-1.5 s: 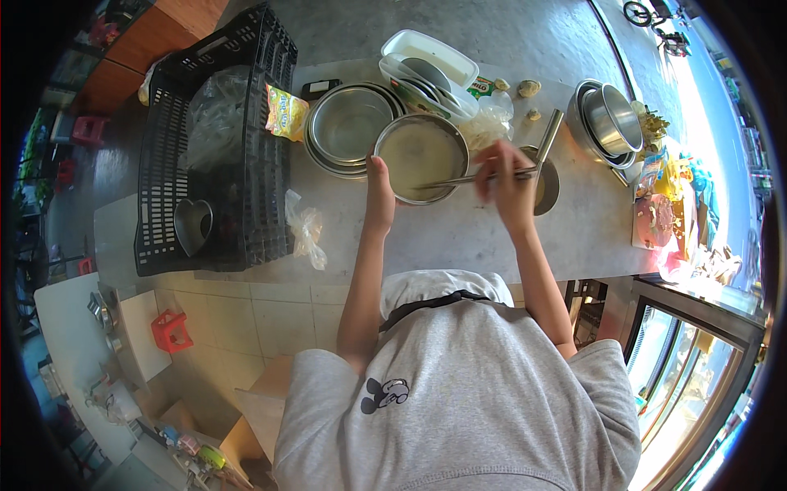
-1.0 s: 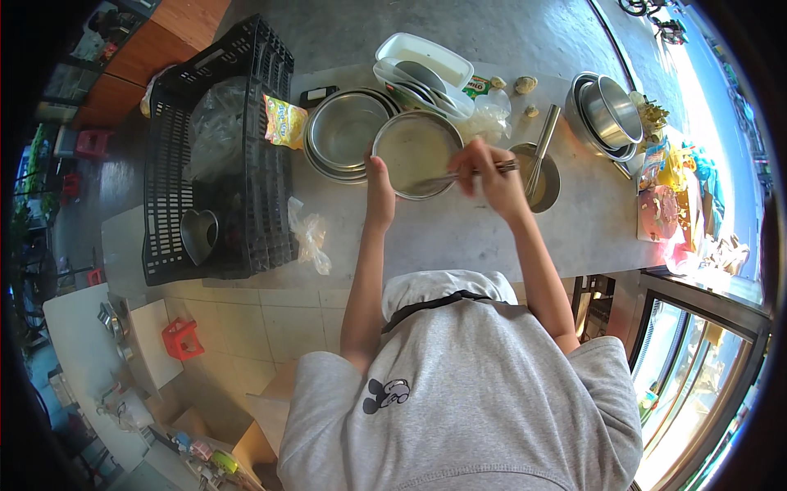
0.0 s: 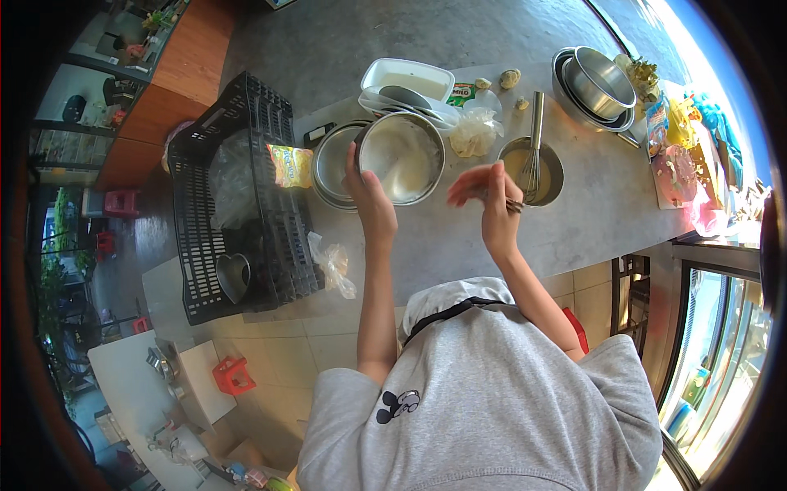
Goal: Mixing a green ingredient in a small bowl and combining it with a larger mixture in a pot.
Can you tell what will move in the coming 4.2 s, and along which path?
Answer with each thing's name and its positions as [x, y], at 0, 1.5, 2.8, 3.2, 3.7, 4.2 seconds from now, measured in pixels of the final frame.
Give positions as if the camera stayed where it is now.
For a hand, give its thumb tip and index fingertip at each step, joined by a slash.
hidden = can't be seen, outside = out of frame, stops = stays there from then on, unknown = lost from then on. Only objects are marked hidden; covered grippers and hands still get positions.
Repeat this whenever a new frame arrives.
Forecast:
pair of metal chopsticks: [471, 193] [454, 201] [472, 203] [445, 207] [467, 195] [453, 209]
right hand: [492, 164]/[462, 184] [493, 173]/[449, 193] [492, 174]/[461, 180] [482, 180]/[453, 189] stops

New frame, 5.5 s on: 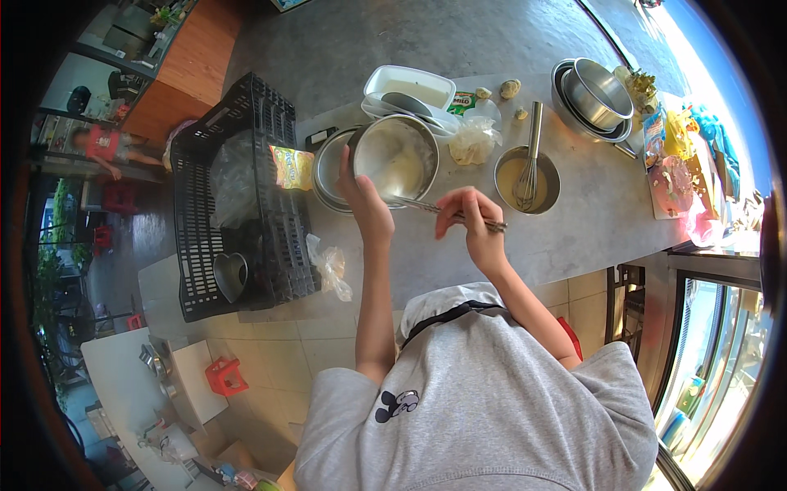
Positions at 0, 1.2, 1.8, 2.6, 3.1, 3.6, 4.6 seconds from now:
small steel bowl with pale mixture: [396, 160] [404, 163] [436, 145] [432, 150] [430, 152] [431, 155] [432, 174]
pair of metal chopsticks: [445, 212] [473, 203] [502, 195] [497, 198] [495, 200] [480, 206] [500, 192]
left hand: [357, 175]/[346, 150] [365, 175]/[354, 148] [400, 152]/[386, 124] [398, 158]/[385, 130] [396, 157]/[384, 130] [396, 158]/[386, 133] [392, 174]/[423, 177]
right hand: [470, 187]/[445, 200] [477, 187]/[453, 200] [511, 181]/[487, 184] [507, 183]/[482, 192] [504, 183]/[480, 193] [501, 180]/[478, 194] [515, 163]/[492, 183]

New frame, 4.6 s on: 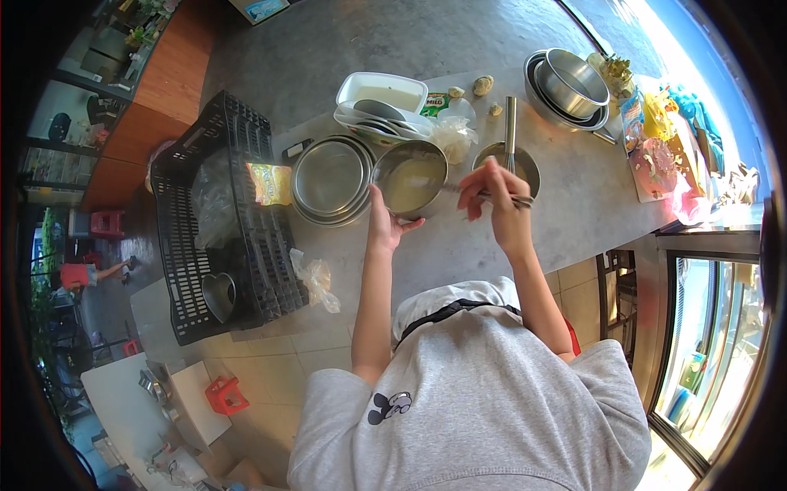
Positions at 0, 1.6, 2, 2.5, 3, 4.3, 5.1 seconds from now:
small steel bowl with pale mixture: [409, 178] [405, 172] [398, 174] [397, 168] [391, 175] [398, 186] [383, 190]
pair of metal chopsticks: [477, 193] [450, 198] [449, 214] [453, 205] [463, 209] [470, 213] [455, 227]
left hand: [369, 182]/[402, 182] [365, 178]/[362, 153] [363, 184]/[352, 158] [364, 181]/[349, 152] [358, 188]/[344, 161] [365, 200]/[347, 174] [353, 201]/[336, 174]
right hand: [490, 162]/[468, 184] [464, 165]/[447, 182] [477, 180]/[456, 199] [481, 177]/[455, 197] [467, 187]/[446, 205] [481, 202]/[464, 224] [478, 193]/[452, 203]

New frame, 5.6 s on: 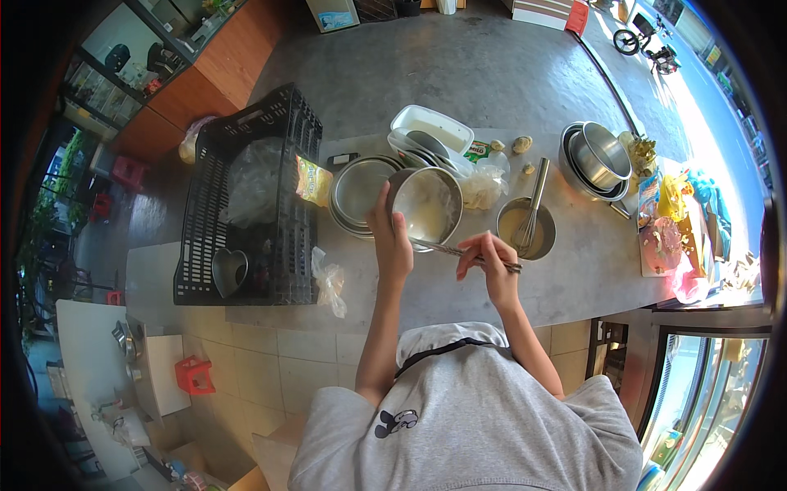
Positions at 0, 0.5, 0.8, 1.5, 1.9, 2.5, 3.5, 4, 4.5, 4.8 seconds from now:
pair of metal chopsticks: [464, 254] [473, 250] [490, 238] [498, 230] [496, 245] [483, 249] [483, 246] [490, 246] [499, 240] [498, 235]
right hand: [487, 232]/[463, 245] [501, 226]/[477, 228] [505, 226]/[482, 230] [506, 226]/[485, 230] [511, 224]/[486, 230] [507, 223]/[486, 234] [513, 222]/[491, 234] [509, 225]/[488, 234] [512, 222]/[490, 228] [514, 221]/[492, 226]

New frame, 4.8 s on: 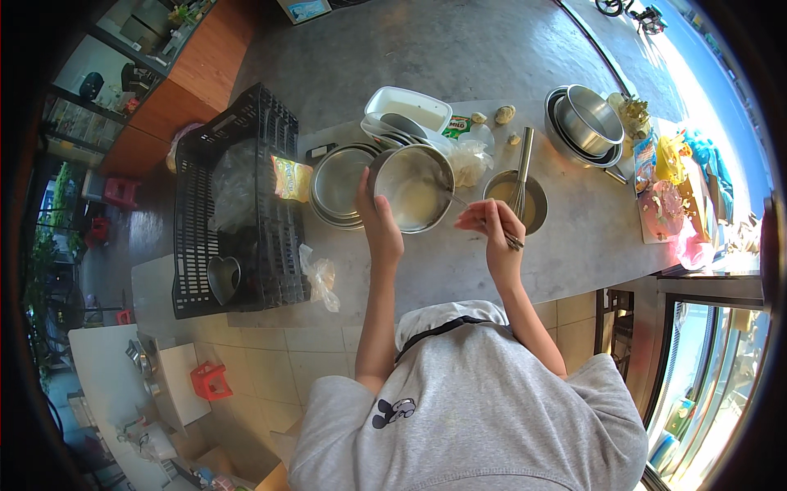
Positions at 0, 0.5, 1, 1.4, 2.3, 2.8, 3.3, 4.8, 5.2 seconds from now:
small steel bowl with pale mixture: [412, 189] [408, 184] [404, 180] [405, 187] [399, 185] [407, 192] [409, 203] [411, 193] [388, 195]
pair of metal chopsticks: [477, 217] [478, 218] [480, 216] [464, 228] [466, 204] [474, 205] [463, 212] [468, 157] [439, 170]
left hand: [378, 195]/[366, 171] [375, 191]/[363, 168] [370, 190]/[357, 166] [369, 196]/[357, 173] [360, 198]/[351, 172] [364, 202]/[398, 196] [375, 212]/[365, 194] [355, 207]/[351, 192] [330, 209]/[329, 187]
right hand: [493, 201]/[471, 208] [485, 202]/[462, 211] [485, 196]/[463, 208] [481, 204]/[461, 214] [490, 187]/[458, 200] [499, 193]/[473, 209] [485, 188]/[462, 210] [461, 142]/[456, 148] [418, 168]/[420, 167]

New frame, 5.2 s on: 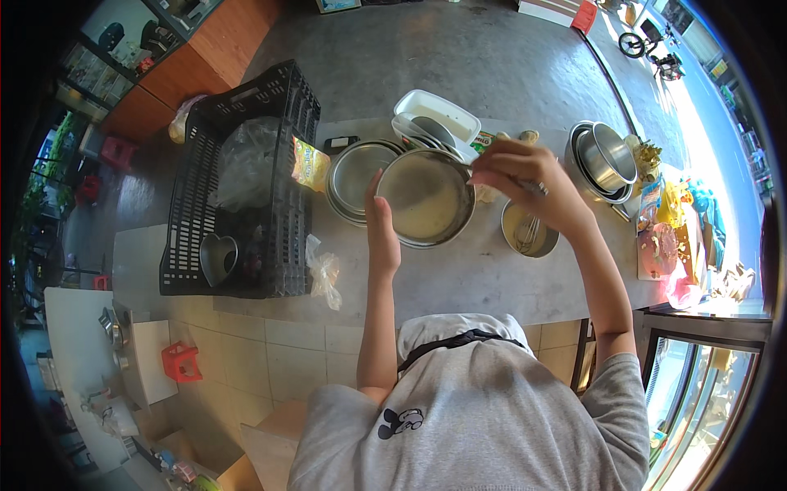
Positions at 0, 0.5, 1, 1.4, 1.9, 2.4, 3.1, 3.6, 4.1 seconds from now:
small steel bowl with pale mixture: [424, 198] [390, 186] [389, 189] [398, 183] hidden hidden [402, 182] [403, 181] [417, 192]
pair of metal chopsticks: [502, 183] [437, 242] [428, 251] [451, 228] [466, 238] [455, 246] [443, 239] [443, 240] [459, 231]
left hand: [365, 201]/[362, 179] [350, 192]/[343, 166] [355, 195]/[344, 169] [365, 189]/[352, 163] unknown
right hand: [484, 176]/[482, 176] [453, 224]/[443, 235] [445, 237]/[430, 253] [459, 226]/[445, 239] [469, 225]/[453, 237] [470, 229]/[449, 242] [469, 223]/[448, 238] [463, 225]/[446, 240] [486, 211]/[478, 198]

